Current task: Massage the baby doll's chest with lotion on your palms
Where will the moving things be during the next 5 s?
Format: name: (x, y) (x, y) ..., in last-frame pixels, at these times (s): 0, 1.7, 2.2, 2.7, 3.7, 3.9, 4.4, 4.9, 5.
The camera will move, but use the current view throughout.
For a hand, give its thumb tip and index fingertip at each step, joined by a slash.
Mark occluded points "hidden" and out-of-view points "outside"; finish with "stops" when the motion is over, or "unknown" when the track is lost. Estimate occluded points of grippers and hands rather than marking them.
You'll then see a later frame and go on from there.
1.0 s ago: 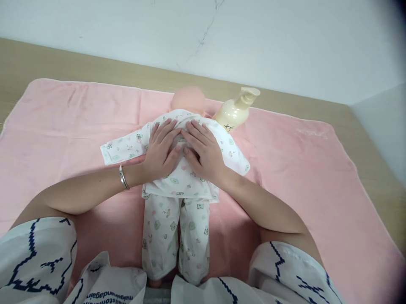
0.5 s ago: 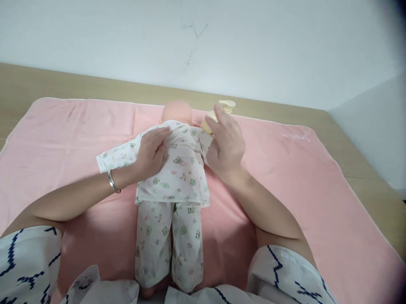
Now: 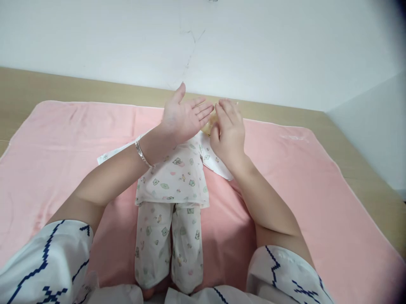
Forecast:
right hand: (214, 124)/(211, 102) (163, 214)/(145, 206) unknown

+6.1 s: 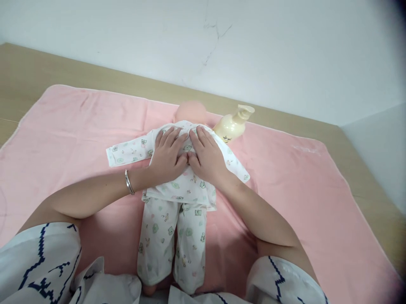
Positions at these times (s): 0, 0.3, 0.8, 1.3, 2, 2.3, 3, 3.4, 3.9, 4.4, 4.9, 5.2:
left hand: (182, 154)/(188, 136) (182, 155)/(188, 144) (182, 153)/(185, 134) (181, 153)/(185, 134) (181, 153)/(186, 144) (182, 152)/(185, 135) (182, 152)/(187, 135) (181, 154)/(186, 142) (181, 156)/(184, 142) (182, 158)/(191, 146) (183, 155)/(189, 143) (183, 154)/(187, 140)
right hand: (189, 152)/(189, 132) (190, 155)/(190, 142) (189, 150)/(192, 132) (189, 151)/(192, 133) (190, 154)/(190, 141) (189, 151)/(191, 131) (189, 149)/(190, 130) (188, 160)/(189, 141) (190, 155)/(193, 137) (189, 159)/(190, 140) (189, 155)/(187, 137) (191, 151)/(189, 136)

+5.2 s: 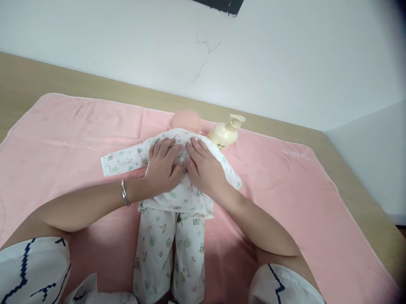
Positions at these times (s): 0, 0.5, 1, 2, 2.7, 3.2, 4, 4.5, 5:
left hand: (179, 163)/(183, 148) (178, 165)/(184, 155) (177, 166)/(185, 158) (179, 161)/(181, 140) (181, 161)/(183, 145) (207, 125)/(217, 121) (201, 112)/(228, 131) unknown
right hand: (187, 159)/(185, 144) (185, 166)/(185, 151) (184, 167)/(185, 151) (185, 161)/(180, 141) (191, 159)/(185, 142) (230, 129)/(245, 100) (204, 148)/(209, 118) (174, 239)/(179, 178) (187, 244)/(190, 184)

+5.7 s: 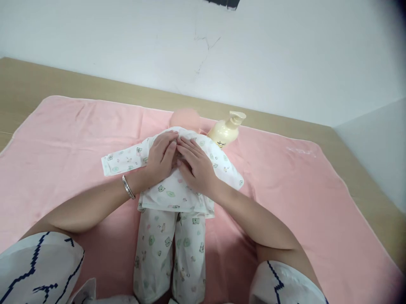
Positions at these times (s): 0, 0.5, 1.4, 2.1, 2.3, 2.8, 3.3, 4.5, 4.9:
left hand: (172, 143)/(179, 136) (169, 144)/(177, 136) (172, 153)/(178, 141) (177, 159)/(183, 146) (175, 160)/(181, 153) (174, 161)/(183, 152) (176, 161)/(184, 154) (173, 158)/(179, 141) (174, 159)/(178, 143)
right hand: (180, 161)/(171, 147) (176, 164)/(166, 150) (178, 163)/(173, 148) (182, 160)/(182, 143) (181, 164)/(183, 149) (181, 167)/(186, 147) (182, 167)/(184, 149) (181, 160)/(183, 140) (183, 160)/(187, 142)

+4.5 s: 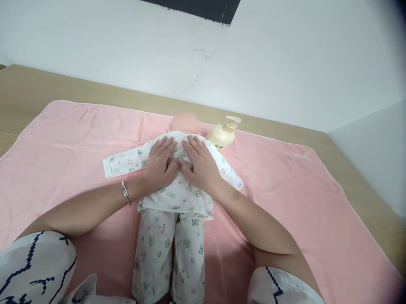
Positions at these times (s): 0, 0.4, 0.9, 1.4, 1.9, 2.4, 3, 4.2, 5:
left hand: (173, 159)/(179, 143) (174, 160)/(178, 144) (174, 160)/(183, 149) (176, 159)/(180, 148) (177, 160)/(180, 153) (176, 161)/(181, 158) (176, 161)/(181, 158) (178, 161)/(180, 139) (184, 157)/(180, 134)
right hand: (181, 161)/(183, 142) (183, 161)/(187, 144) (182, 161)/(183, 144) (185, 158)/(186, 142) (184, 161)/(182, 150) (182, 165)/(182, 153) (181, 164)/(181, 153) (183, 161)/(179, 146) (230, 132)/(233, 107)

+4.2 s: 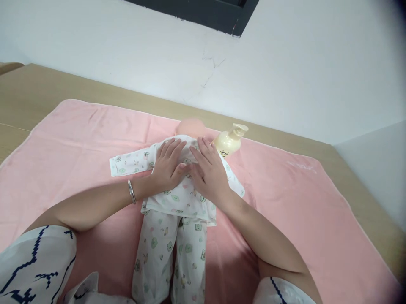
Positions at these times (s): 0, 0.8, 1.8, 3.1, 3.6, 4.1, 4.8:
left hand: (185, 165)/(187, 144) (190, 161)/(188, 139) (194, 135)/(209, 142) (200, 192)/(213, 188) unknown
right hand: (189, 165)/(185, 150) (238, 139)/(243, 116) (228, 138)/(230, 123) (164, 273)/(152, 234) (203, 223)/(224, 184) (169, 258)/(151, 245) (185, 172)/(181, 155)

